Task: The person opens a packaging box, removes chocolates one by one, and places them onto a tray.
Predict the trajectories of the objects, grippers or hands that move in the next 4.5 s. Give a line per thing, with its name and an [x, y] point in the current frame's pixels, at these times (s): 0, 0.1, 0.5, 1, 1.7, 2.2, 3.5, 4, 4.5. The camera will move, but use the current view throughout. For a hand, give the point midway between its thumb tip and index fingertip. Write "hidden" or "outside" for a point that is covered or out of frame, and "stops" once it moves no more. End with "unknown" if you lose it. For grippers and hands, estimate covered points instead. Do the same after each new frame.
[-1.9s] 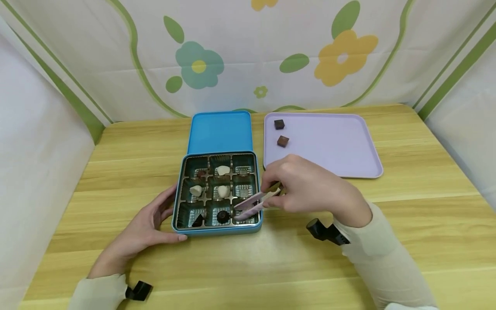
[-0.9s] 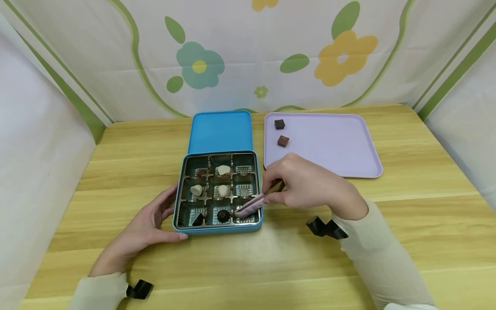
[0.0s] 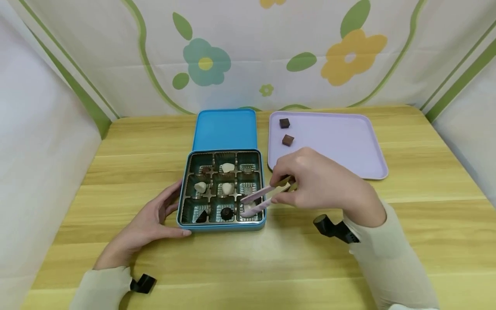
pink paw-tipped tongs: [271, 194] [271, 196] [264, 202] [271, 192] [279, 187] [302, 176] [333, 156] [327, 161] [302, 152]
white square chocolate: hidden hidden hidden hidden [243, 199] [261, 176] [292, 161] [287, 161] [287, 161]
right hand: [273, 197] [272, 201] [269, 205] [271, 197] [287, 188] [309, 174] [339, 157] [335, 160] [309, 153]

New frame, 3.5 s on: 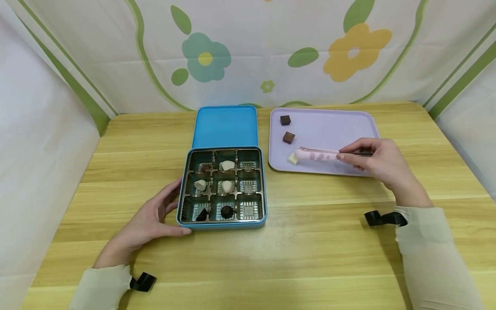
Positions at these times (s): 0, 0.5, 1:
pink paw-tipped tongs: [335, 154] [329, 159] [303, 150]
right hand: [341, 155] [337, 158] [310, 151]

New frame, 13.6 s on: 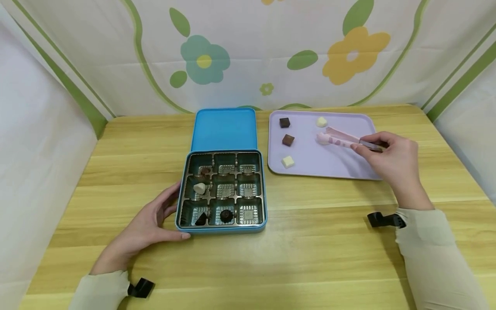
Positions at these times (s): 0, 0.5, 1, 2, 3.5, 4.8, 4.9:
pink paw-tipped tongs: [353, 142] [356, 137] [333, 143] [270, 194] [243, 199] [261, 188] [262, 186]
dark round chocolate: [226, 215] [226, 215] [226, 215] [226, 215] hidden [222, 198] [223, 195]
right hand: [361, 143] [365, 139] [339, 145] [275, 194] [242, 203] [265, 187] [267, 186]

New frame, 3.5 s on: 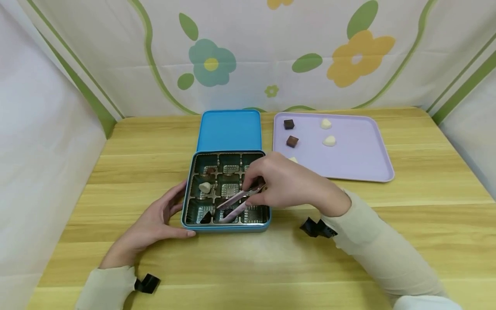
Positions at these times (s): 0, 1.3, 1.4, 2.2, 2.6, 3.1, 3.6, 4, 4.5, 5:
pink paw-tipped tongs: [247, 198] [264, 188] [266, 186] [307, 173] [352, 160] [379, 162] [374, 162] [386, 163] [379, 157] [383, 163]
dark round chocolate: hidden [227, 197] [228, 195] [265, 176] [307, 162] [333, 163] [333, 164] [344, 167] [339, 164] [335, 165]
right hand: [246, 202] [269, 187] [271, 186] [314, 172] [360, 162] [388, 164] [382, 162] [393, 163] [389, 158] [392, 163]

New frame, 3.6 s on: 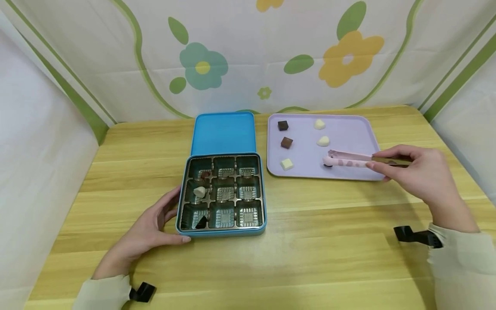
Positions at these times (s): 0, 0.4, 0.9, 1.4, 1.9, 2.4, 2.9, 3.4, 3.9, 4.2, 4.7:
pink paw-tipped tongs: [367, 161] [379, 162] [372, 156] [376, 162] [367, 163] [369, 158] [366, 164] [363, 162] [362, 163] [343, 160] [272, 173]
dark round chocolate: [328, 164] [338, 167] [333, 164] [330, 165] [321, 164] [324, 156] [325, 161] [325, 160] [324, 159] [324, 159] hidden
right hand: [376, 161] [386, 162] [382, 157] [385, 162] [374, 163] [376, 158] [373, 163] [372, 166] [372, 165] [351, 161] [277, 173]

